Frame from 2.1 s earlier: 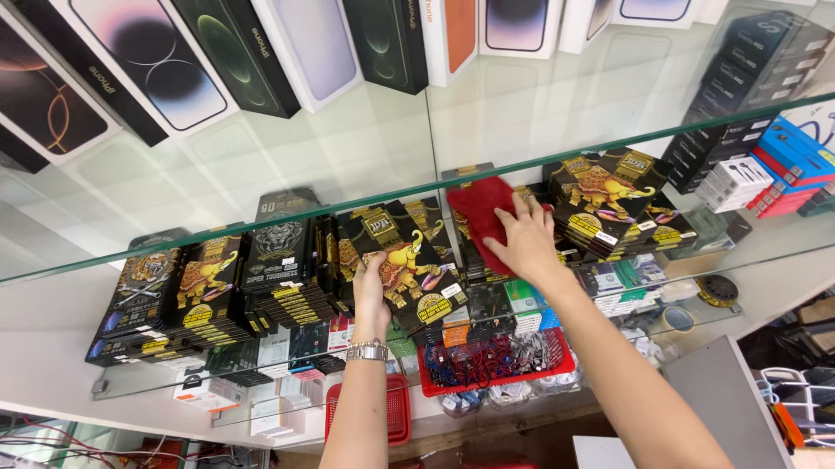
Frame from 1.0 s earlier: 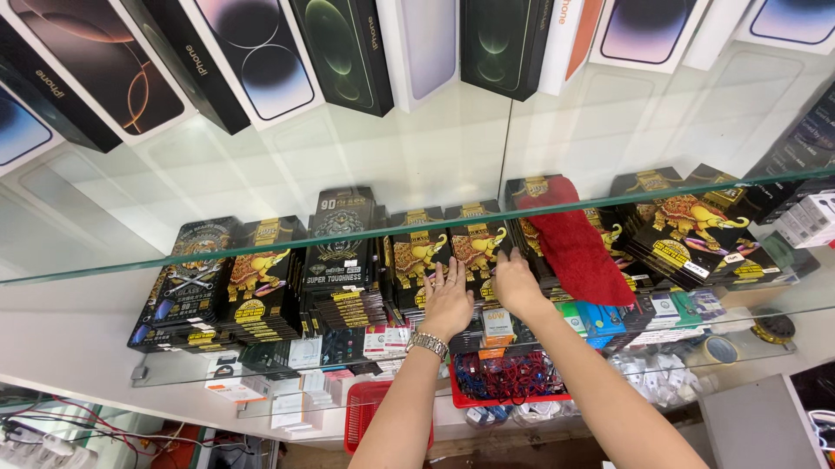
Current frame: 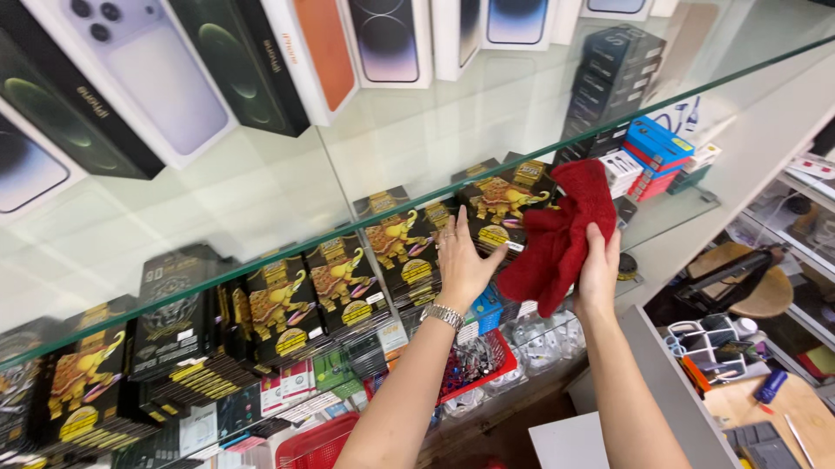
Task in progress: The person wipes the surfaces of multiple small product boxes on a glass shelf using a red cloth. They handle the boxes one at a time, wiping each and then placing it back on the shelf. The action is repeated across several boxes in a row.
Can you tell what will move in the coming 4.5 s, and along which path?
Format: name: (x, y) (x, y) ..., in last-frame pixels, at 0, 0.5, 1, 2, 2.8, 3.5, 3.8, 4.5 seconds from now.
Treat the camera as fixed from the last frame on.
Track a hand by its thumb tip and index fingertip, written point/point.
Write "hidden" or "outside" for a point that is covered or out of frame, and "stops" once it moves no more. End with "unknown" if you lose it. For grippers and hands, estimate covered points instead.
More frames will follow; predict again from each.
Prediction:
red cloth: (561, 234) (559, 225) (449, 268) (416, 244) (436, 262) (401, 244) (418, 249) (418, 249)
black and gold elephant box: (504, 208) (514, 213) (426, 261) (388, 313) (351, 287) (333, 315) (340, 289) (337, 275)
left hand: (503, 246)/(456, 204) (554, 293)/(499, 224) (386, 245)/(416, 239) (384, 299)/(383, 292) (312, 290)/(328, 277) (304, 311)/(305, 308) (314, 286)/(296, 286) (334, 300)/(327, 289)
right hand: (591, 224)/(593, 210) (551, 238)/(569, 220) (440, 313)/(447, 270) (418, 242)/(420, 231) (441, 256)/(451, 242) (399, 268)/(405, 230) (367, 286)/(365, 261) (359, 284)/(358, 257)

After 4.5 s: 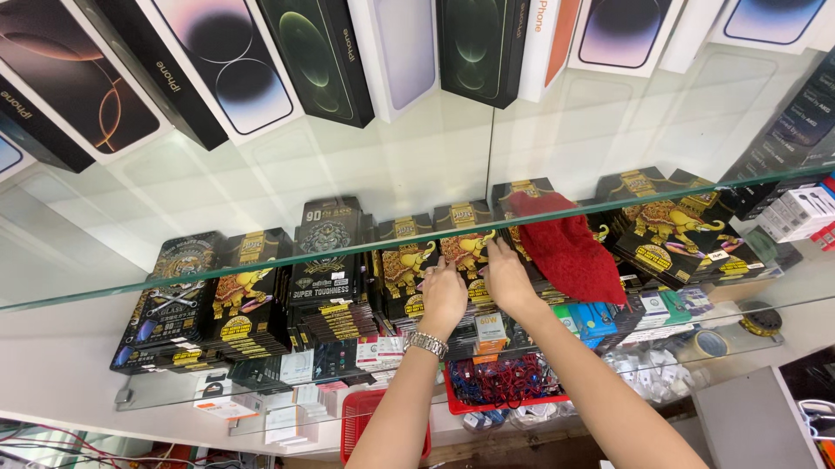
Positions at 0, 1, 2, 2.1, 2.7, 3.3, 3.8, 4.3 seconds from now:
red cloth: (570, 250) (596, 239) (710, 293) (675, 304) (667, 260) (611, 286) (598, 327) (551, 270)
black and gold elephant box: (665, 231) (665, 231) (639, 278) (603, 282) (581, 333) (552, 297) (523, 286) (469, 267)
left hand: (458, 277)/(452, 264) (534, 248)/(517, 222) (632, 242)/(636, 249) (598, 238)/(627, 253) (611, 324)/(607, 303) (560, 276)/(552, 261) (505, 258)/(506, 266) (447, 254)/(454, 255)
right hand: (486, 269)/(490, 241) (603, 238)/(617, 231) (720, 302)/(716, 280) (684, 305)/(694, 281) (663, 246)/(672, 233) (610, 268)/(594, 258) (590, 278)/(556, 283) (547, 264)/(558, 249)

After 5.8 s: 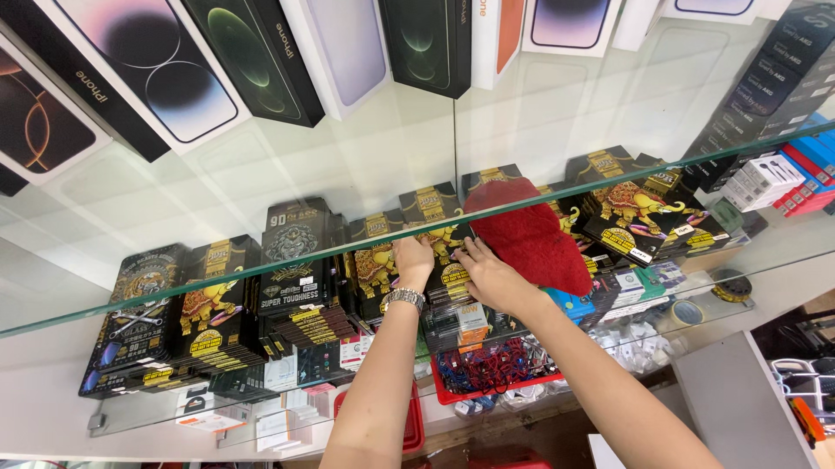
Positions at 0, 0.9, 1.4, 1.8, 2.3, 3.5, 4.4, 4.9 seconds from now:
red cloth: (528, 237) (524, 221) (770, 218) (675, 247) (707, 238) (594, 257) (500, 286) (465, 270)
black and gold elephant box: (629, 212) (629, 212) (640, 215) (644, 226) (623, 292) (530, 278) (441, 248) (431, 235)
left hand: (425, 238)/(402, 224) (511, 222)/(494, 210) (611, 218)/(591, 212) (632, 240)/(626, 234) (636, 282)/(629, 259) (518, 248)/(512, 234) (415, 225)/(398, 215) (424, 258)/(402, 237)
right hand: (471, 284)/(460, 250) (526, 247)/(546, 214) (800, 222)/(803, 200) (670, 255)/(706, 226) (698, 231)/(723, 209) (592, 252)/(608, 236) (503, 270)/(513, 257) (455, 260)/(490, 241)

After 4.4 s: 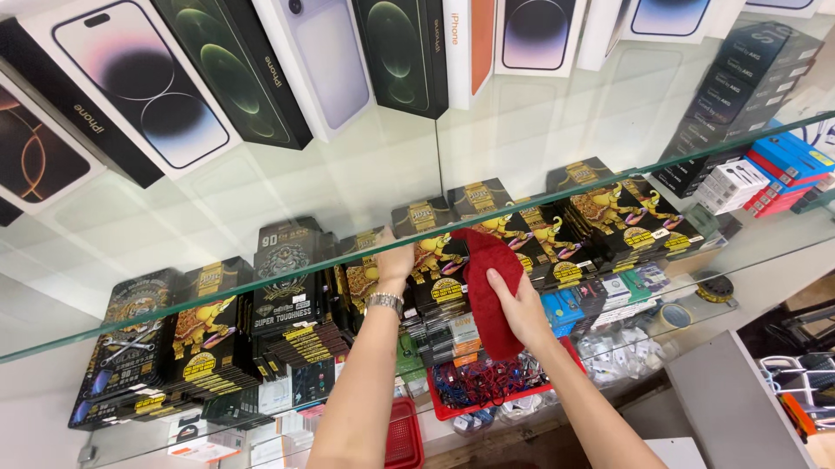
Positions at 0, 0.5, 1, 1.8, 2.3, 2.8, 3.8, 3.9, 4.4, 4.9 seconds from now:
red cloth: (492, 289) (458, 275) (616, 247) (581, 264) (575, 298) (574, 294) (578, 290) (576, 291) (583, 289) (571, 278)
left hand: (408, 236)/(391, 226) (418, 267)/(396, 247) (475, 247)/(457, 227) (503, 275)/(487, 297) (503, 280)/(495, 298) (502, 270)/(486, 279) (495, 261)/(487, 271) (493, 262)/(487, 271) (484, 260)/(492, 271) (502, 254)/(490, 260)
right hand: (494, 273)/(503, 261) (448, 265)/(481, 247) (630, 225)/(624, 217) (591, 237)/(579, 238) (590, 272)/(571, 278) (595, 270)/(569, 278) (602, 270)/(569, 275) (605, 269)/(571, 274) (613, 264)/(575, 268) (577, 242)/(553, 257)

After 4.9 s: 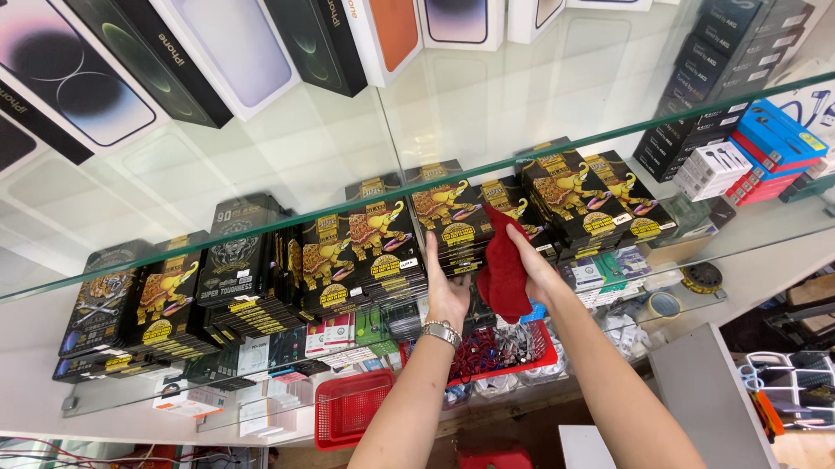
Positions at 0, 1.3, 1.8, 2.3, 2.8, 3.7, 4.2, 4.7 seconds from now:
red cloth: (505, 264) (574, 252) (624, 290) (497, 272) (451, 220) (454, 232) (461, 248) (459, 265)
stack of black and gold boxes: (451, 219) (540, 170) (580, 172) stops
left hand: (430, 239)/(430, 245) (516, 208)/(521, 207) (550, 192)/(559, 199) (459, 254)/(448, 246) (457, 254)/(439, 250) (447, 252)/(436, 244) (455, 258)/(442, 250) (456, 260)/(446, 253)
right hand: (510, 228)/(491, 242) (588, 232)/(585, 220) (630, 265)/(625, 261) (484, 265)/(500, 242) (458, 238)/(456, 205) (448, 264)/(447, 228) (456, 271)/(454, 241) (461, 303)/(464, 273)

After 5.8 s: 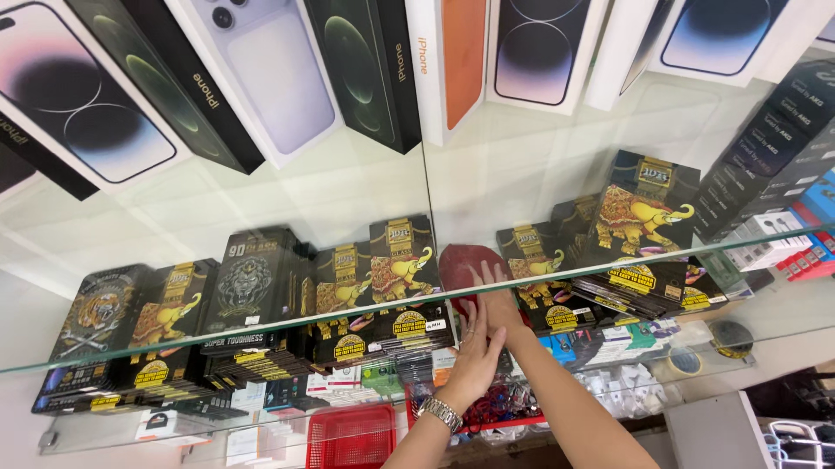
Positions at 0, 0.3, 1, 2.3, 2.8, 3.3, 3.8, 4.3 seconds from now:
red cloth: (472, 276) (486, 312) (673, 403) (799, 437) outside (728, 337) (730, 398) (559, 378)
black and gold elephant box: hidden hidden (651, 231) (784, 376) (722, 427) (651, 410) (655, 403) (510, 339)
left hand: (502, 332)/(478, 303) (498, 322)/(474, 297) (577, 263)/(572, 259) (728, 325)/(773, 349) (727, 400)/(731, 385) (681, 397)/(673, 385) (643, 382)/(636, 371) (518, 362)/(489, 327)
right hand: (471, 308)/(475, 270) (483, 349)/(491, 310) (683, 392)/(687, 372) (738, 431)/(824, 393) outside (767, 338)/(791, 312) (732, 399)/(735, 379) (545, 371)/(560, 350)

